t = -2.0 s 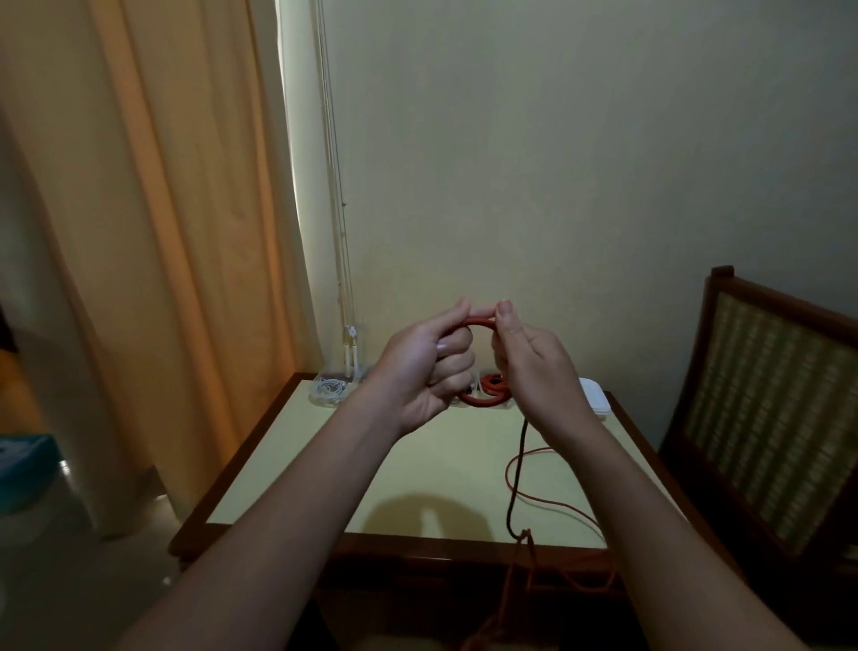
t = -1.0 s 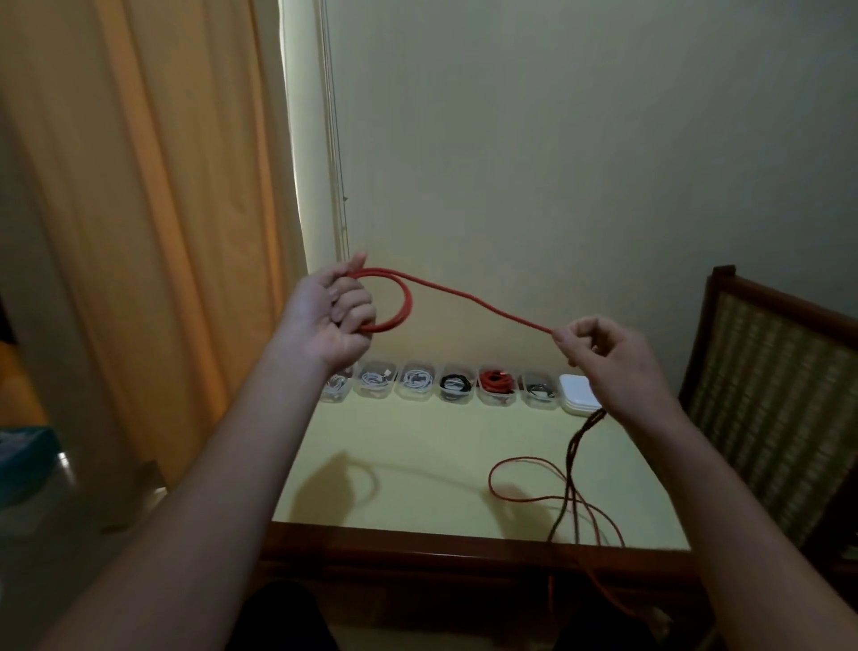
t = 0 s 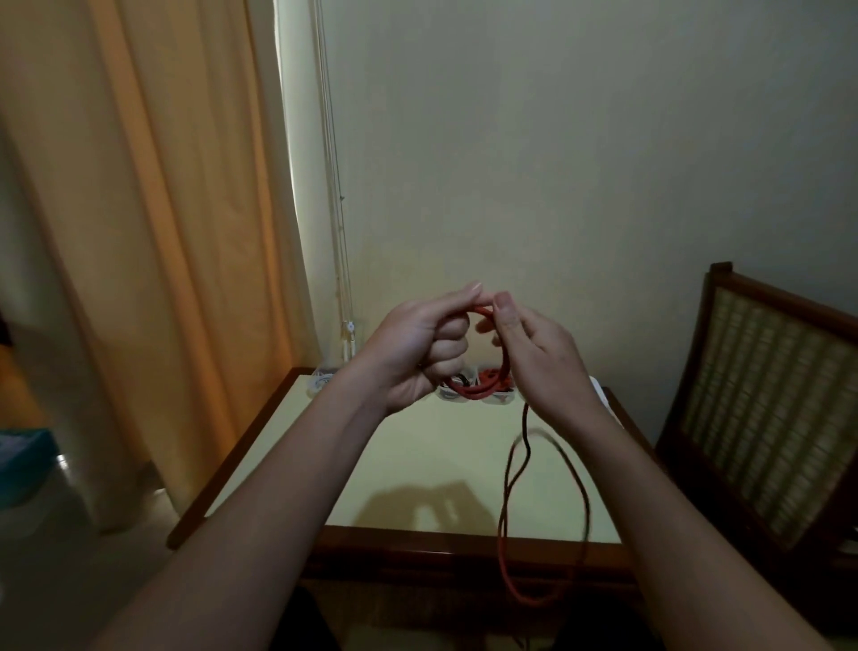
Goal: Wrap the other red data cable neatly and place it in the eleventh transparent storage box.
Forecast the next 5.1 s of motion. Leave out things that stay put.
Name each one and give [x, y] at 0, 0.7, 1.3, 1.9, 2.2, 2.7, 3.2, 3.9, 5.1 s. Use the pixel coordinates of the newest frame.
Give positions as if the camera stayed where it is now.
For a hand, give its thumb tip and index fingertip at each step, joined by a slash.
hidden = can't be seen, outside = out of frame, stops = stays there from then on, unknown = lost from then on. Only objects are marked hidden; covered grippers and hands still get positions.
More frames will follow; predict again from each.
red data cable: [483, 360] [484, 356] [385, 301] [492, 354] [499, 380] [505, 404] [499, 380] [398, 322] [448, 379]
left hand: [480, 293]/[496, 303] [476, 294]/[493, 305] [339, 281]/[357, 267] [478, 318]/[489, 309] [517, 325]/[521, 330] [512, 324]/[520, 340] [497, 305]/[510, 320] [378, 283]/[385, 275] [449, 341]/[461, 327]
right hand: [500, 294]/[473, 321] [501, 292]/[466, 329] [542, 352]/[546, 377] [508, 331]/[510, 367] [520, 304]/[506, 344] [525, 300]/[505, 363] [517, 299]/[488, 345] [524, 387]/[532, 410] [509, 405]/[506, 405]

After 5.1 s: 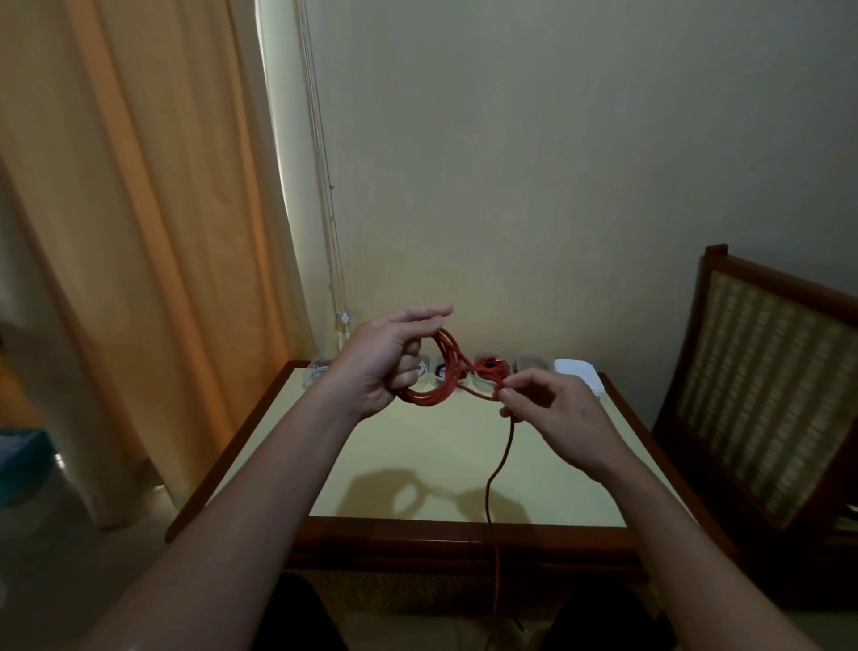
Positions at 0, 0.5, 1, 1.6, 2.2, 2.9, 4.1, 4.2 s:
red data cable: [440, 368] [477, 364] [479, 365] [469, 377] [443, 360] [456, 349] [368, 293] [363, 286]
left hand: [440, 329]/[452, 315] [481, 359]/[474, 354] [490, 354]/[483, 367] [452, 389]/[445, 391] [422, 370]/[423, 372] [452, 349]/[443, 362] [353, 308]/[350, 304] [350, 302]/[347, 298]
right hand: [503, 392]/[499, 392] [505, 374]/[497, 379] [491, 380]/[489, 383] [533, 345]/[531, 367] [517, 424]/[550, 382] [499, 380]/[516, 339] [600, 464]/[590, 501] [553, 495]/[572, 524]

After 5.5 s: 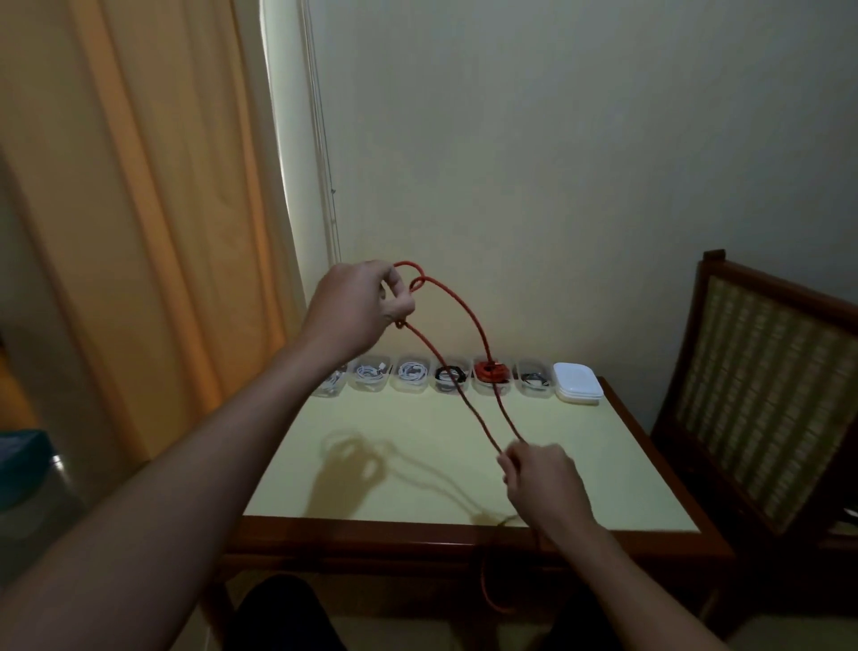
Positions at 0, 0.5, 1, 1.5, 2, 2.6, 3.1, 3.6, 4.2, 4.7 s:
red data cable: [418, 287] [440, 296] [474, 308] [444, 354] [449, 339] [427, 295] [401, 297] [452, 331] [483, 364] [483, 373]
left hand: [407, 295]/[402, 298] [426, 306]/[422, 310] [461, 321]/[452, 327] [468, 311]/[459, 313] [454, 289]/[443, 289] [416, 248]/[393, 256] [374, 263]/[356, 268] [455, 314]/[466, 296] [483, 300]/[492, 311] [488, 307]/[501, 325]
right hand: [501, 455]/[507, 465] [499, 446]/[497, 455] [472, 346]/[492, 329] [484, 371]/[477, 341] [496, 371]/[487, 359] [531, 385]/[530, 394] [515, 378]/[513, 391] [485, 327]/[491, 342] [503, 295]/[488, 331] [500, 300]/[482, 330]

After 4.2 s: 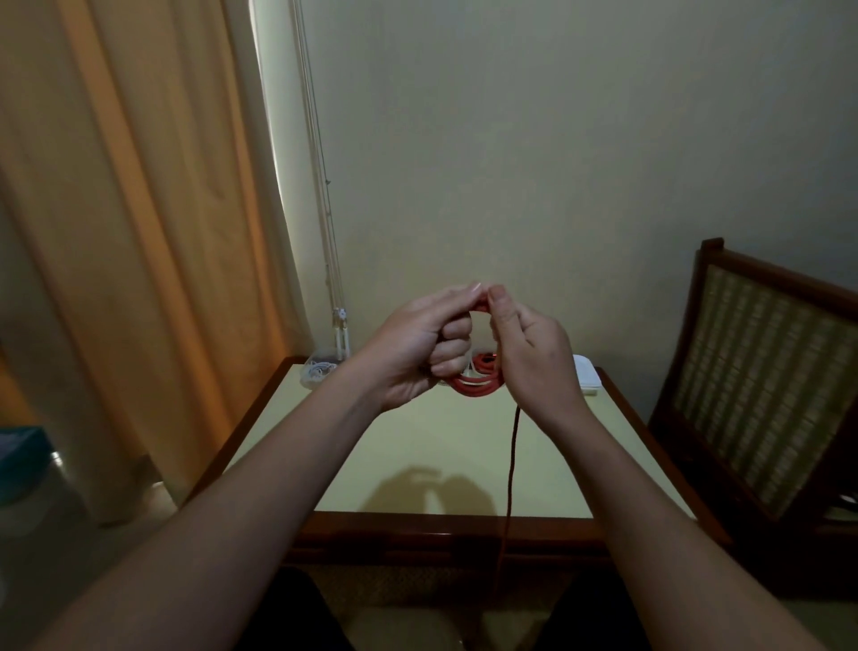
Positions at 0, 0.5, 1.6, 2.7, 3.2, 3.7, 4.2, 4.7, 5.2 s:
red data cable: [479, 354] [479, 364] [363, 290] [478, 360] [481, 355] [476, 351] [380, 288] [406, 333] [472, 365]
left hand: [478, 290]/[488, 301] [483, 297]/[496, 315] [336, 263]/[341, 256] [472, 290]/[494, 304] [477, 284]/[501, 299] [465, 287]/[489, 297] [354, 259]/[347, 254] [403, 290]/[405, 274] [475, 295]/[478, 320]
right hand: [498, 285]/[484, 321] [496, 290]/[478, 321] [521, 360]/[523, 373] [491, 288]/[469, 340] [498, 284]/[477, 341] [490, 284]/[490, 345] [505, 332]/[509, 352] [462, 378]/[475, 402] [487, 299]/[472, 336]

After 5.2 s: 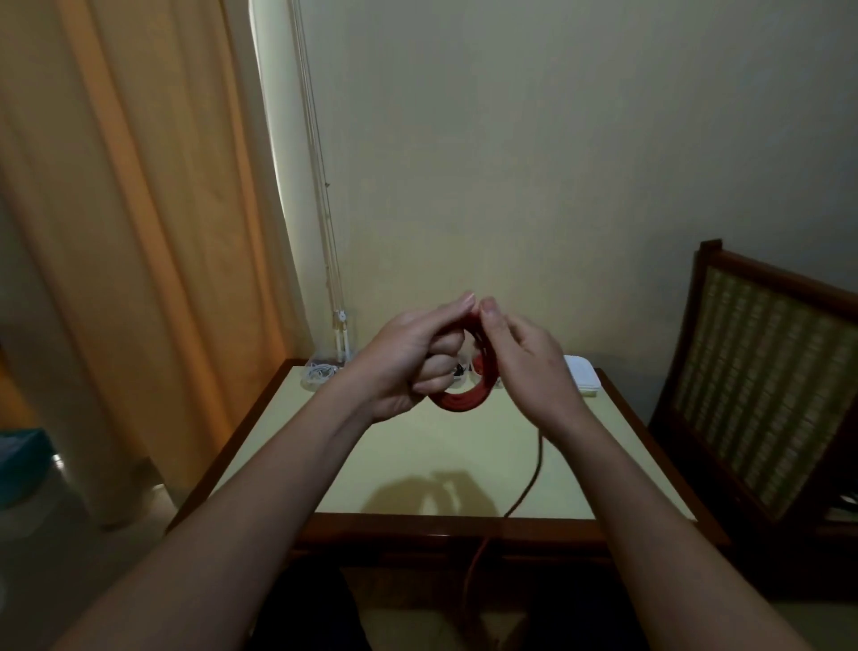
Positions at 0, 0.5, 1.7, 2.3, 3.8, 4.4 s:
red data cable: [469, 365] [468, 356] [376, 308] [425, 346] [439, 326] [393, 324]
left hand: [472, 296]/[475, 321] [451, 277]/[500, 301] [352, 276]/[348, 272] [430, 308]/[436, 293] [415, 267]/[433, 270] [374, 288]/[379, 277]
right hand: [485, 300]/[469, 337] [503, 293]/[491, 348] [519, 334]/[518, 351] [456, 341]/[469, 360] [486, 291]/[481, 336] [473, 357]/[485, 380]

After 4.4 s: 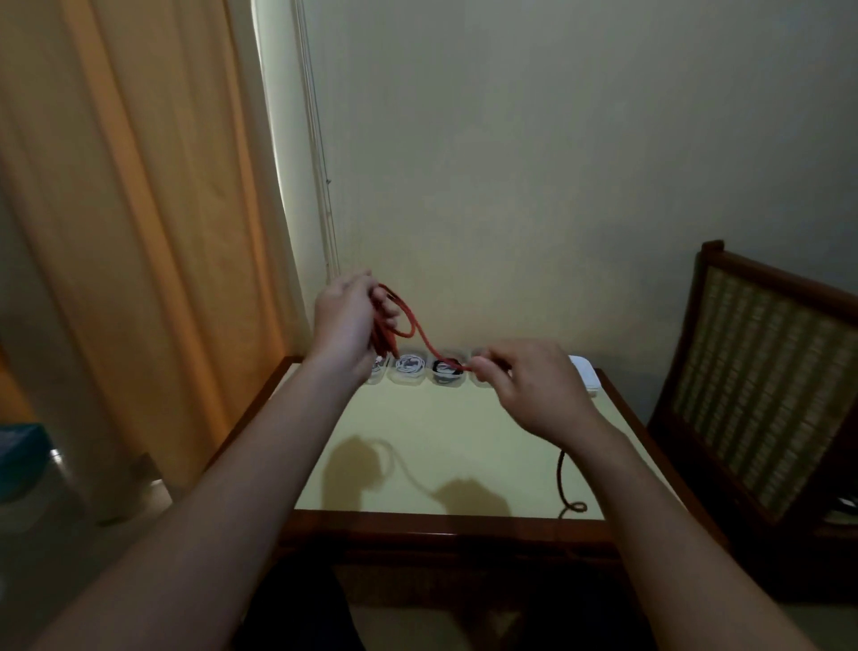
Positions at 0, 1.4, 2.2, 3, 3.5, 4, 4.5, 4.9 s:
red data cable: [393, 322] [458, 360] [417, 320] [468, 368] [465, 372] [442, 363] [474, 378] [464, 370]
left hand: [375, 285]/[379, 274] [460, 298]/[467, 304] [405, 290]/[406, 275] [475, 310]/[491, 302] [463, 304]/[491, 313] [442, 306]/[452, 308] [469, 324]/[482, 323] [465, 322]/[478, 318]
right hand: [474, 356]/[486, 379] [488, 295]/[480, 350] [461, 370]/[480, 394] [469, 310]/[477, 352] [468, 311]/[478, 354] [485, 376]/[486, 385] [509, 346]/[505, 354] [491, 343]/[470, 357]

